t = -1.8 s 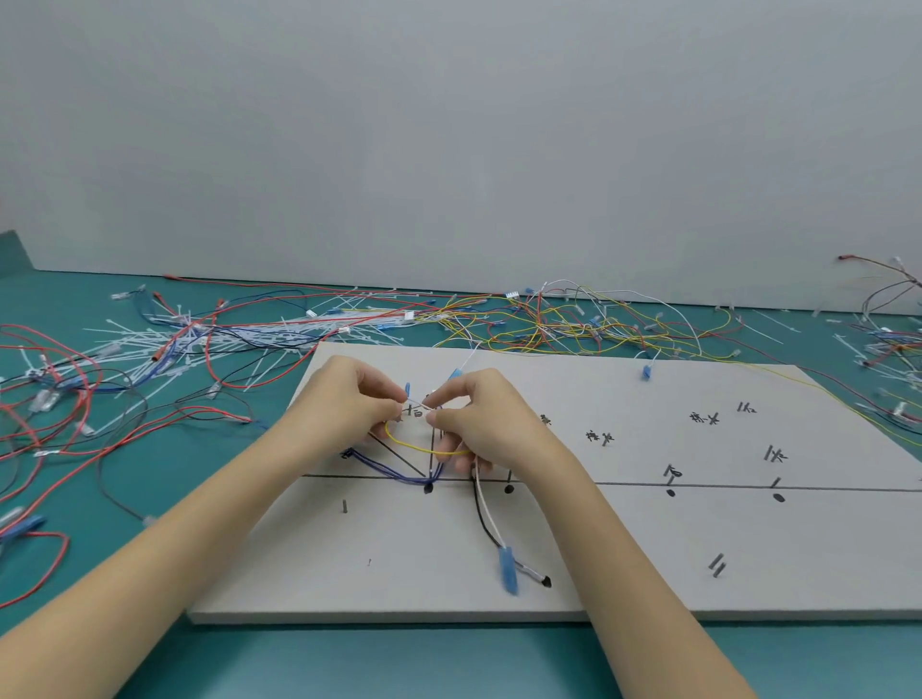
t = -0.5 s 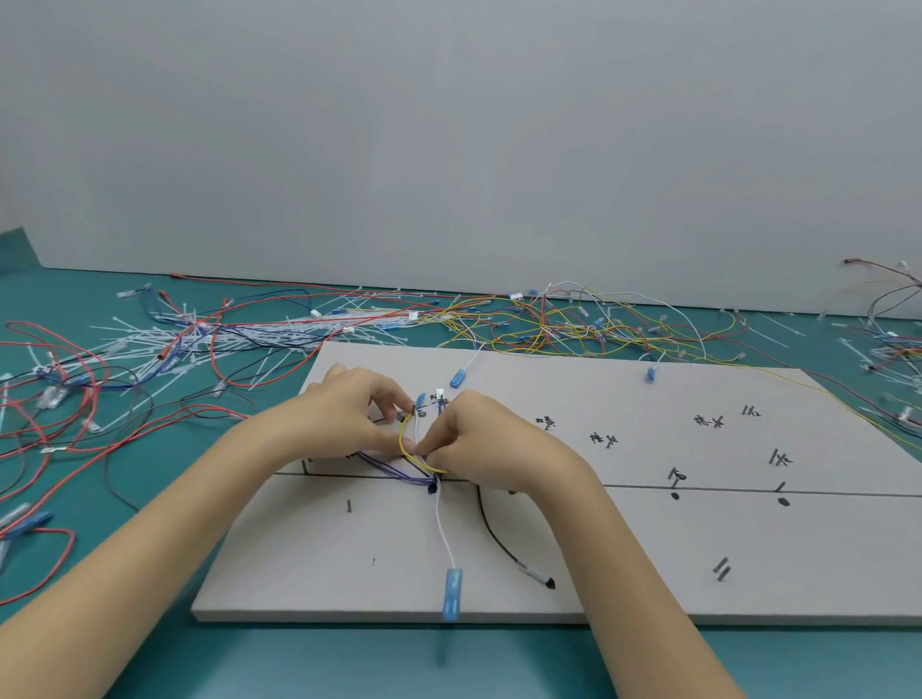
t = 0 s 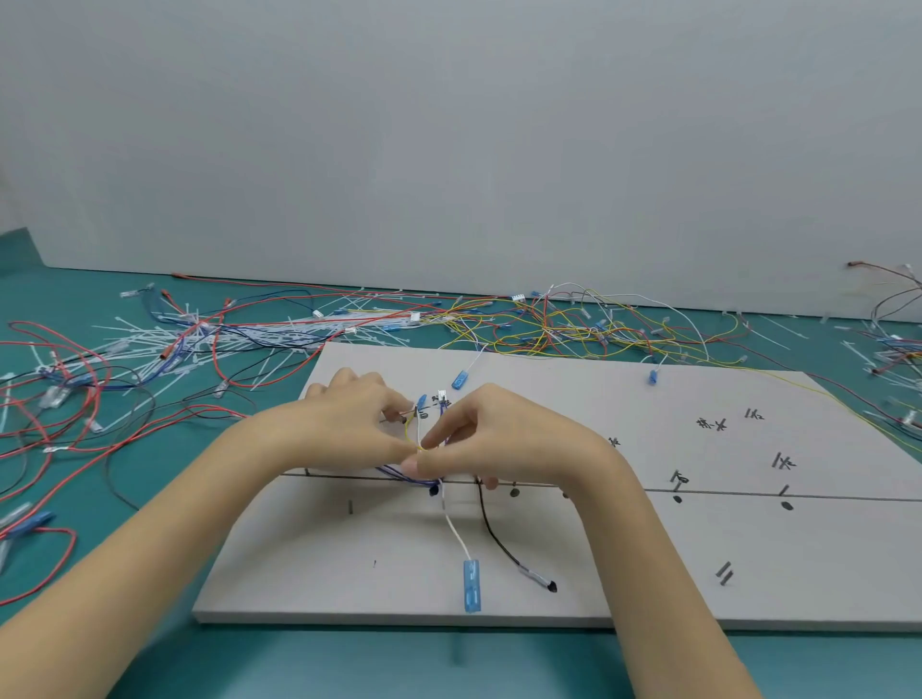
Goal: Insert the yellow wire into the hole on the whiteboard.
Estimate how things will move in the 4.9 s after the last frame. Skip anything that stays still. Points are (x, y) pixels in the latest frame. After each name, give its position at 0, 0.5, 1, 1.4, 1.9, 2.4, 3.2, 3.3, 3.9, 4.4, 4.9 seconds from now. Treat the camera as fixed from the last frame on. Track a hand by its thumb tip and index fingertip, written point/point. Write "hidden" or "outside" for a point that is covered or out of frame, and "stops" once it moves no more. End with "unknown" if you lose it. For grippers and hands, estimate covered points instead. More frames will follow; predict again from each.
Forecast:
yellow wire with attached white lead and blue connectors: (428, 458) (438, 446) (454, 426) (451, 437) (453, 442) (443, 443) (437, 469) (437, 475) (438, 484) stops
left hand: (419, 444)/(414, 423) (426, 548)/(472, 518) (402, 416)/(396, 425) (335, 422)/(343, 428) (338, 434)/(341, 438) (345, 434)/(333, 420) (434, 425)/(432, 443) (433, 434)/(434, 450) (431, 455)/(433, 469) (436, 473)/(441, 471) (437, 476)/(446, 478)
right hand: (403, 461)/(425, 463) (439, 448)/(430, 470) (441, 437)/(436, 460) (441, 457)/(439, 471) (437, 466)/(435, 469) (428, 430)/(431, 468) (429, 461)/(424, 470) (436, 463)/(429, 476) (463, 471)/(424, 482) (477, 473)/(455, 450) (497, 457)/(502, 457)

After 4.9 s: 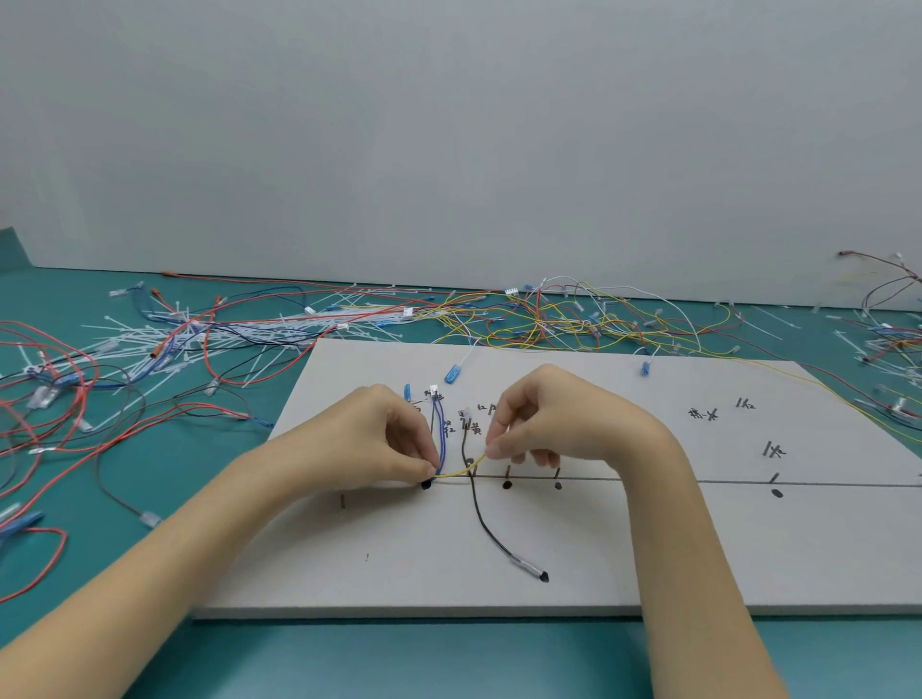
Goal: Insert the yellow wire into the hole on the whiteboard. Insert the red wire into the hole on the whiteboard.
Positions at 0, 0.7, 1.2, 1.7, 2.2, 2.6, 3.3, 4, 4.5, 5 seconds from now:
red wire with blue and red terminals: (213, 373) (213, 373) (213, 373) (213, 373) (213, 373) (213, 373) (325, 325) (485, 387) (531, 387) (549, 381)
left hand: (429, 470)/(438, 472) (458, 477)/(467, 481) (459, 479)/(466, 483) (458, 475)/(462, 478) (357, 371)/(371, 372) (256, 387)/(267, 381) (346, 335)/(351, 338) (346, 368)/(353, 378) (272, 378)/(313, 377) (279, 377)/(304, 385)
right hand: (489, 450)/(494, 450) (485, 394)/(480, 391) (463, 397)/(457, 400) (468, 390)/(458, 389) (475, 385)/(462, 399) (474, 385)/(459, 391) (462, 357)/(439, 360) (472, 331)/(445, 310) (526, 296)/(500, 304) (550, 301)/(540, 317)

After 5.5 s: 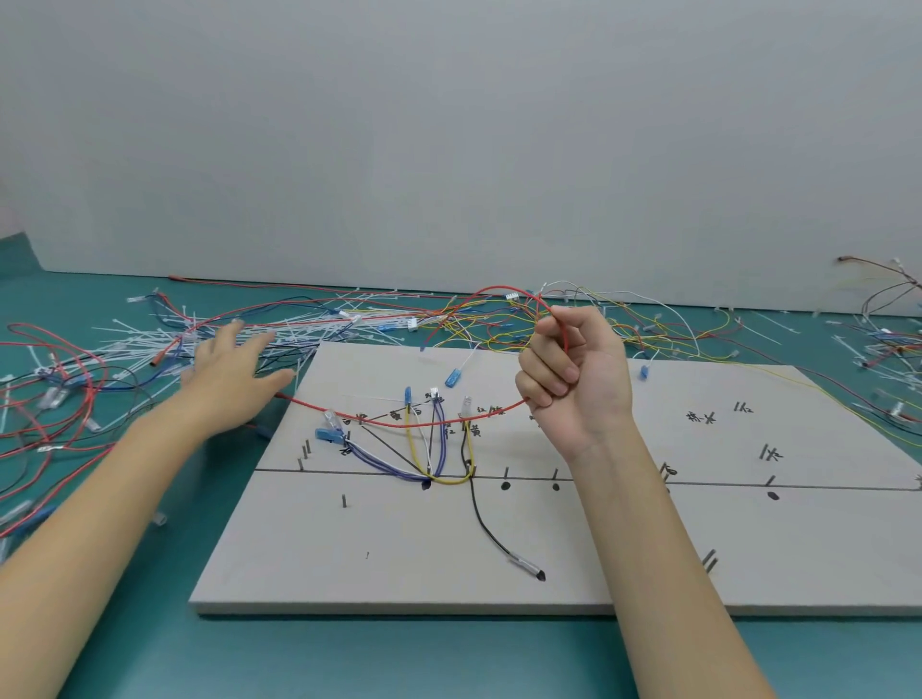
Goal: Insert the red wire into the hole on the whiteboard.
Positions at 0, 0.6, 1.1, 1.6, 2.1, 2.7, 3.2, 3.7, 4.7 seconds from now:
red wire with blue and red terminals: (555, 378) (577, 366) (558, 380) (549, 382) (551, 340) (488, 358) (514, 320) (501, 357) (609, 398)
left hand: (289, 369)/(267, 334) (354, 320)/(380, 349) (392, 329)/(350, 330) (348, 323)/(354, 358) (267, 263)/(264, 287) (262, 296)/(269, 290) (331, 330)/(334, 339) (337, 343)/(326, 359) (296, 428)/(315, 425)
right hand: (549, 310)/(543, 328) (577, 317)/(592, 348) unknown

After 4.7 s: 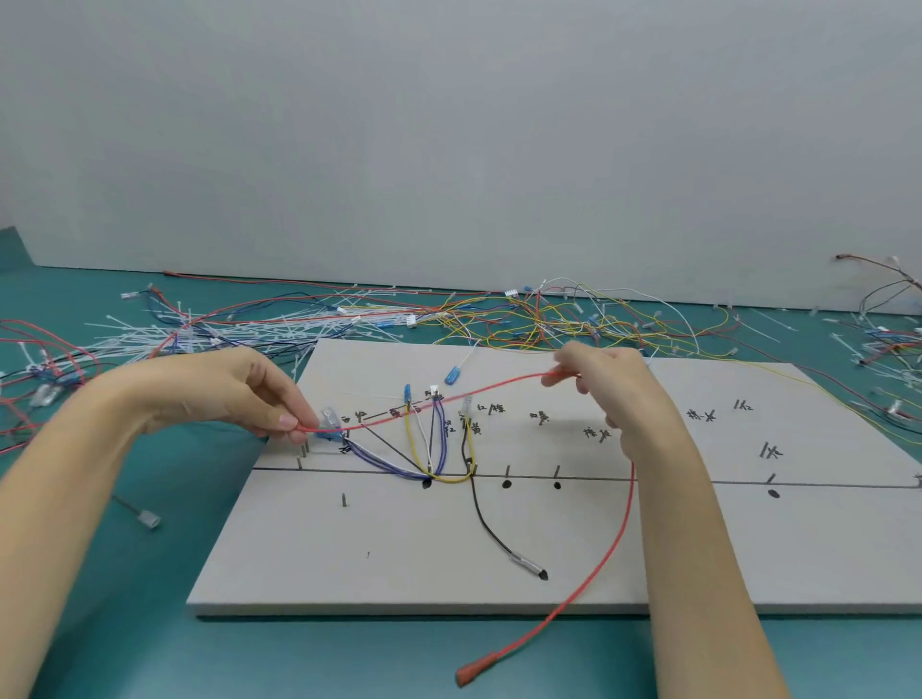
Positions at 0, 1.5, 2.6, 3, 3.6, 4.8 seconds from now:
red wire with blue and red terminals: (612, 396) (605, 444) (614, 449) (615, 449) (606, 454) (596, 474)
left hand: (294, 426)/(313, 424) (295, 439)/(304, 441) (292, 451)/(310, 439) (291, 442)/(321, 448) (455, 475)/(447, 474) (464, 466)/(487, 472)
right hand: (555, 356)/(540, 383) (422, 422)/(410, 431) (447, 449)/(430, 448) (439, 457)/(432, 448) (462, 472)/(497, 452) (577, 462)/(547, 457)

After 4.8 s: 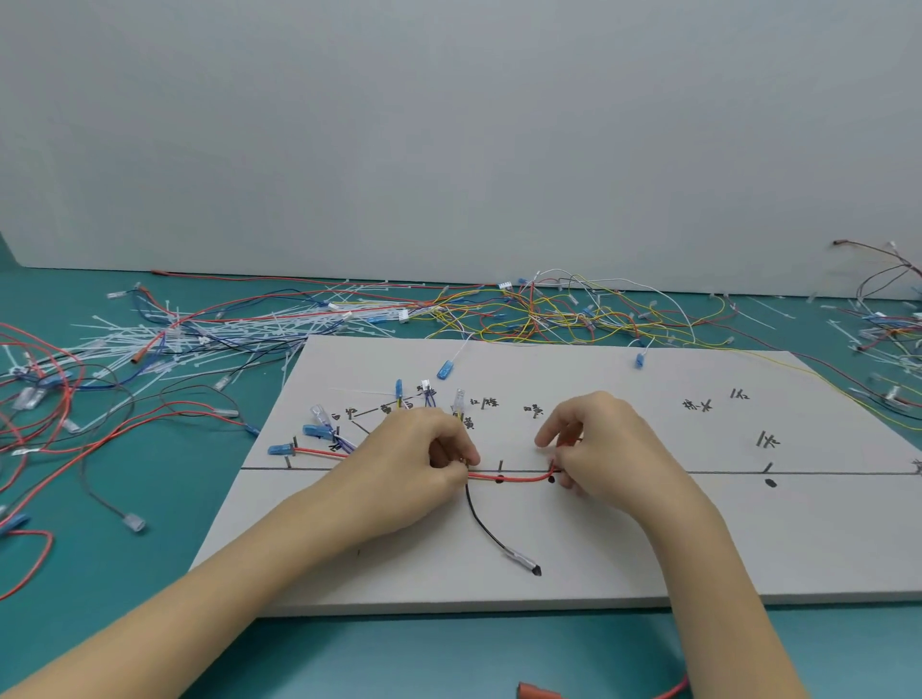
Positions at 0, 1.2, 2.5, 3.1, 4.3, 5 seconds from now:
red wire with blue and red terminals: (591, 467) (589, 469) (504, 468) (499, 464) (491, 474) (487, 478)
left hand: (456, 461)/(480, 467) (470, 460)/(473, 464) (482, 468)/(486, 469) (487, 459)/(516, 455) (550, 462)/(581, 452) (561, 467)/(586, 461)
right hand: (572, 455)/(540, 451) (546, 458)/(539, 468) (482, 457)/(470, 457) (544, 453)/(537, 453) (597, 429)/(563, 432) (617, 399)/(668, 341)

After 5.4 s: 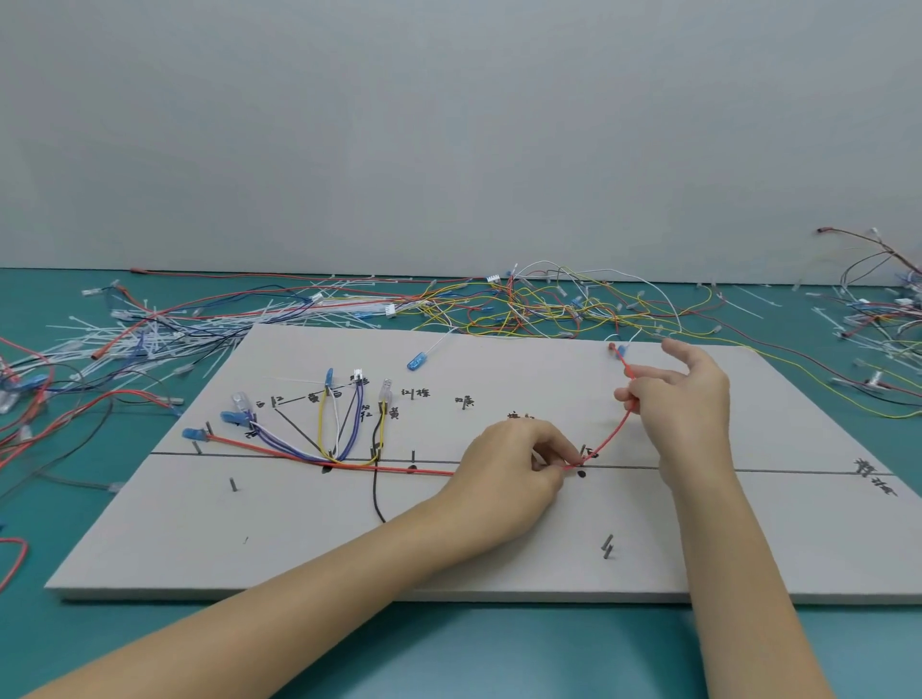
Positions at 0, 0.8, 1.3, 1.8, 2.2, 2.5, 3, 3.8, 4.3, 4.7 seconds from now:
left hand: (556, 459)/(583, 458) (598, 467)/(606, 450) (636, 450)/(651, 446) (661, 458)/(689, 450) (689, 482)/(685, 465) (699, 493)/(691, 467) (700, 491)/(684, 467) (513, 396)/(521, 395) (394, 387)/(390, 381) (393, 408)/(393, 407)
right hand: (641, 392)/(656, 343) (666, 409)/(655, 389) (675, 410)/(659, 410) (685, 419)/(679, 424) (696, 422)/(678, 422) (703, 429)/(701, 434) (699, 421)/(680, 408) (672, 374)/(661, 371) (525, 418)/(514, 419) (518, 414)/(524, 425)

